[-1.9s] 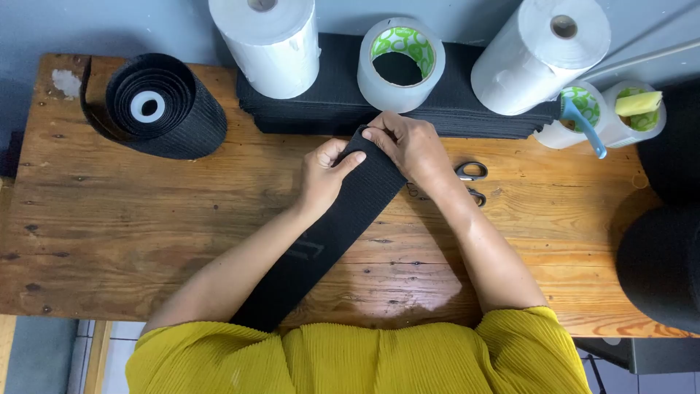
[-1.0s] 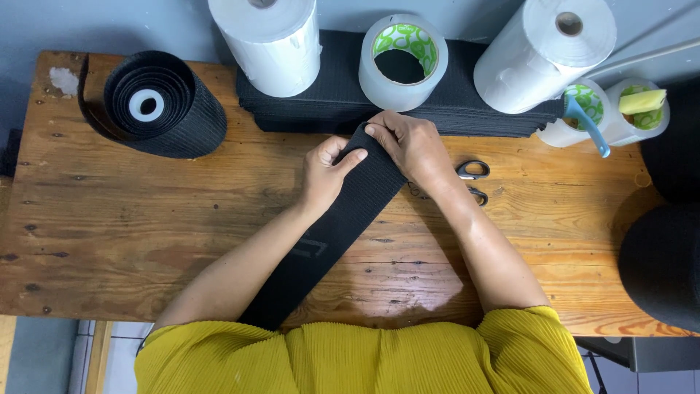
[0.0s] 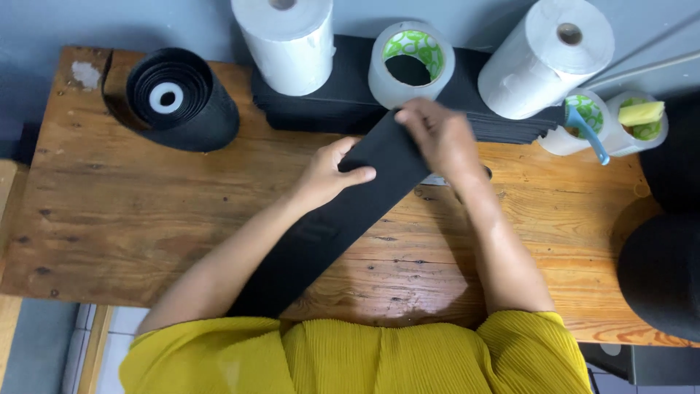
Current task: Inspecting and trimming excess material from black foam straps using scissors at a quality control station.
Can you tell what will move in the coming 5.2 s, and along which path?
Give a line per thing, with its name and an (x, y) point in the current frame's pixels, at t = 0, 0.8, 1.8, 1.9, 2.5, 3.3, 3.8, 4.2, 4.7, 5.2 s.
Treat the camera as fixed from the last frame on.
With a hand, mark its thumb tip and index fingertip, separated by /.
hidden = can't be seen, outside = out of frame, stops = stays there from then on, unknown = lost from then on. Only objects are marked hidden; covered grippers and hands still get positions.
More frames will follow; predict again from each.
black foam strap with logo: (319, 229) (369, 192) (399, 182) (410, 177) (435, 172) (436, 172) (436, 170) (434, 183) (427, 185) (425, 165)
left hand: (377, 171)/(371, 151) (293, 187)/(295, 170) (289, 175)/(282, 162) (288, 177)/(282, 155) (296, 178)/(290, 162) (299, 177)/(276, 181) (291, 175)/(283, 178) (291, 179)/(290, 171) (284, 164)/(258, 178) (272, 160)/(269, 161)
right hand: (396, 112)/(400, 113) (532, 193)/(524, 189) (526, 189)/(523, 185) (537, 186)/(536, 183) (558, 179)/(556, 182) (556, 184)/(554, 185) (559, 184)/(557, 183) (558, 185)/(554, 183) (552, 192)/(544, 202) (558, 187)/(553, 186)

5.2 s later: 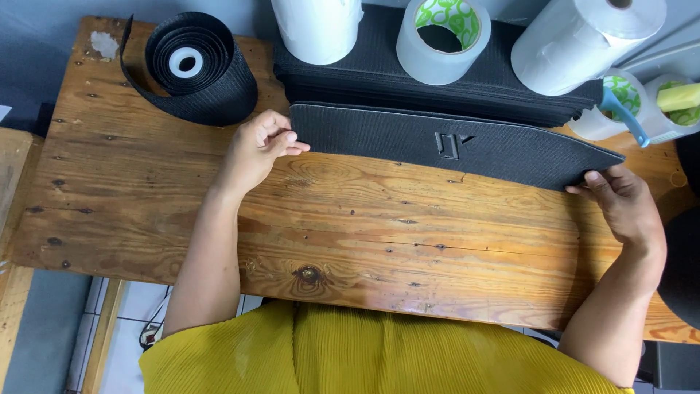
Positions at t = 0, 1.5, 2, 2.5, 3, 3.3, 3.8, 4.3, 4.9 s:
black foam strap with logo: (451, 146) (419, 171) (394, 162) (389, 178) (392, 175) (382, 173) (382, 171) (382, 171) (375, 166)
left hand: (292, 134)/(289, 136) (274, 147)/(253, 149) (250, 152)/(246, 151) (270, 164)/(267, 123) (378, 172)/(381, 170) (369, 169)/(367, 167) (383, 172)/(380, 171) (388, 168)/(386, 169) (379, 161)/(380, 162)
right hand: (590, 174)/(584, 173) (562, 183)/(551, 189) (542, 168)/(534, 162) (542, 169)/(533, 161) (534, 177)/(524, 167) (524, 182)/(514, 172) (522, 197)/(524, 160) (467, 175)/(468, 168) (501, 184)/(504, 169)

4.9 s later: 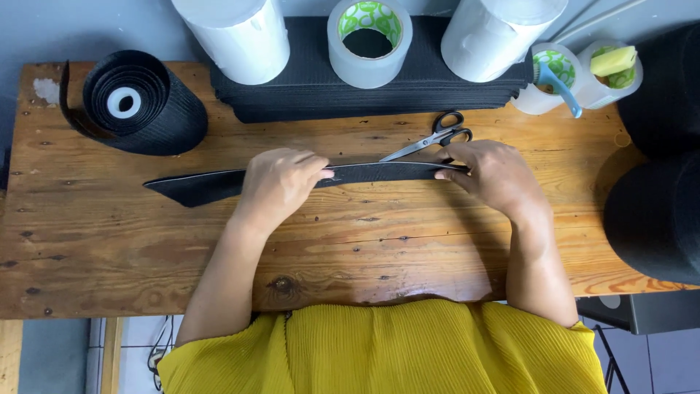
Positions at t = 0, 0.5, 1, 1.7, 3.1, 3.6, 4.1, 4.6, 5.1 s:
black foam strap with logo: (323, 175) (294, 177) (288, 181) (286, 177) (263, 179) stops
left hand: (324, 170)/(326, 170) (291, 172)/(289, 171) (286, 176)/(281, 171) (292, 174)/(290, 165) (404, 177)/(392, 178) stops
right hand: (443, 174)/(444, 159) (433, 168)/(429, 160) (433, 169)/(430, 167) (429, 172)/(429, 171) (414, 188)/(406, 178) (414, 189)/(409, 178) (421, 186)/(417, 182) (424, 181)/(415, 176) (424, 179)/(418, 174)

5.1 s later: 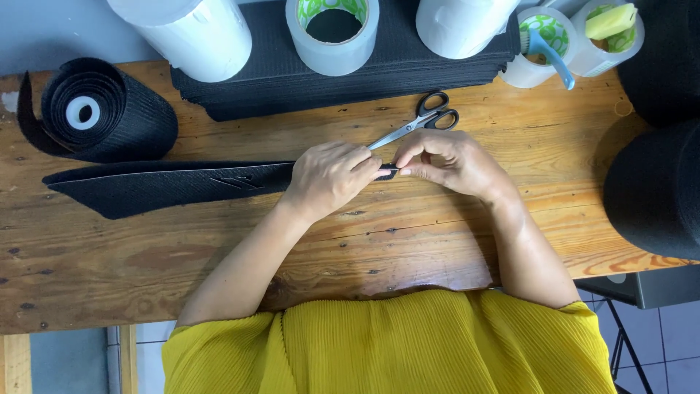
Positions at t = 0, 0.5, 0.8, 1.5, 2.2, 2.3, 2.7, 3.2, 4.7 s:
black foam strap with logo: (233, 181) (233, 178) (233, 172) (233, 180) (225, 181) (225, 181) (222, 189) (242, 195) (268, 167)
left hand: (380, 166)/(365, 172) (379, 162)/(368, 165) (371, 167)/(366, 165) (358, 204)/(355, 193) (362, 168)/(358, 164) (360, 168)/(358, 166) (355, 172)/(351, 171) (322, 170)/(301, 157) (129, 194)/(119, 208)
right hand: (402, 169)/(394, 165) (398, 190)/(396, 175) (397, 181)/(395, 169) (405, 200)/(402, 181) (389, 175)/(383, 170) (390, 176)/(382, 173) (369, 186)/(366, 176) (376, 169)/(366, 162) (410, 144)/(446, 145)

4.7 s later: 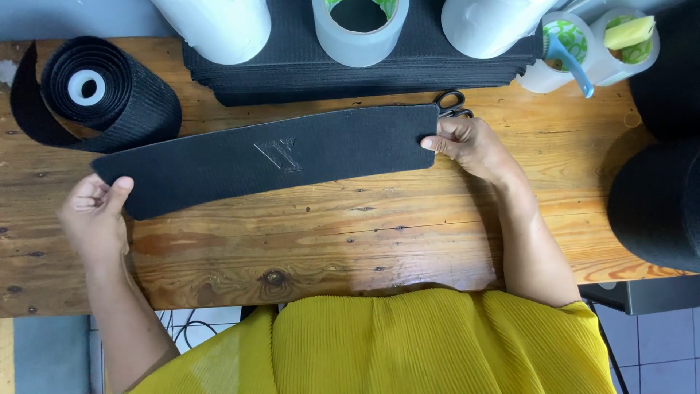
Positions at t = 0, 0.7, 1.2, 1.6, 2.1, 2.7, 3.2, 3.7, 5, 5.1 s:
black foam strap with logo: (277, 156) (281, 168) (283, 176) (275, 184) (273, 184) (265, 182) (264, 180) (265, 171) stops
left hand: (127, 177)/(116, 191) (135, 183)/(122, 175) (144, 197)/(129, 192) (182, 171)/(156, 147) (405, 138)/(375, 147) (393, 129)/(360, 134) (393, 130)/(363, 134) (396, 132)/(371, 133) (395, 132)/(369, 136) (396, 131)/(364, 136)
right hand: (423, 142)/(461, 144) (422, 146)/(444, 161) (420, 149)/(444, 162) (410, 156)/(430, 169) (412, 152)/(431, 166) (409, 151)/(410, 161) (408, 147)/(409, 153) (408, 143)/(418, 154) stops

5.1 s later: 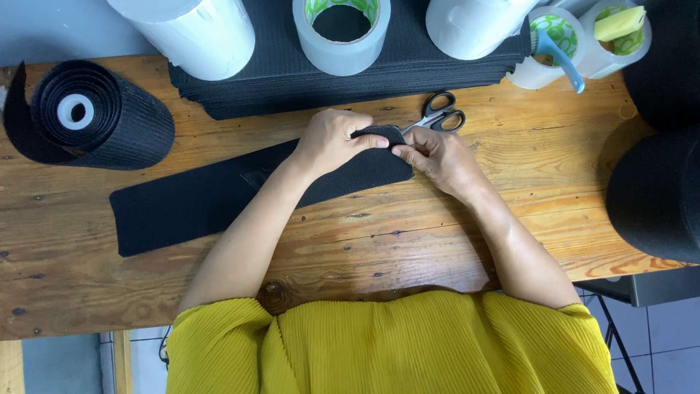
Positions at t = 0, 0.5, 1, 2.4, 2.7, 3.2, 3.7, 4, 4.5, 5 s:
black foam strap with logo: (258, 183) (257, 184) (256, 186) (340, 157) (346, 144) stops
left hand: (387, 136)/(356, 143) (387, 138)/(353, 145) (388, 142)/(364, 143) (230, 195)/(233, 160) (211, 157)/(208, 129) (211, 158)/(208, 138) (202, 161)/(201, 140) (201, 157)/(198, 140) (209, 204)/(185, 154) (213, 208)/(200, 163)
right hand: (398, 149)/(409, 158) (397, 151)/(409, 157) (400, 146)/(401, 151) (479, 107)/(495, 125) (486, 107)/(503, 124) (486, 107)/(504, 125) (486, 108)/(501, 125) (483, 110)/(500, 127) (480, 111)/(499, 128) (484, 109)/(506, 127)

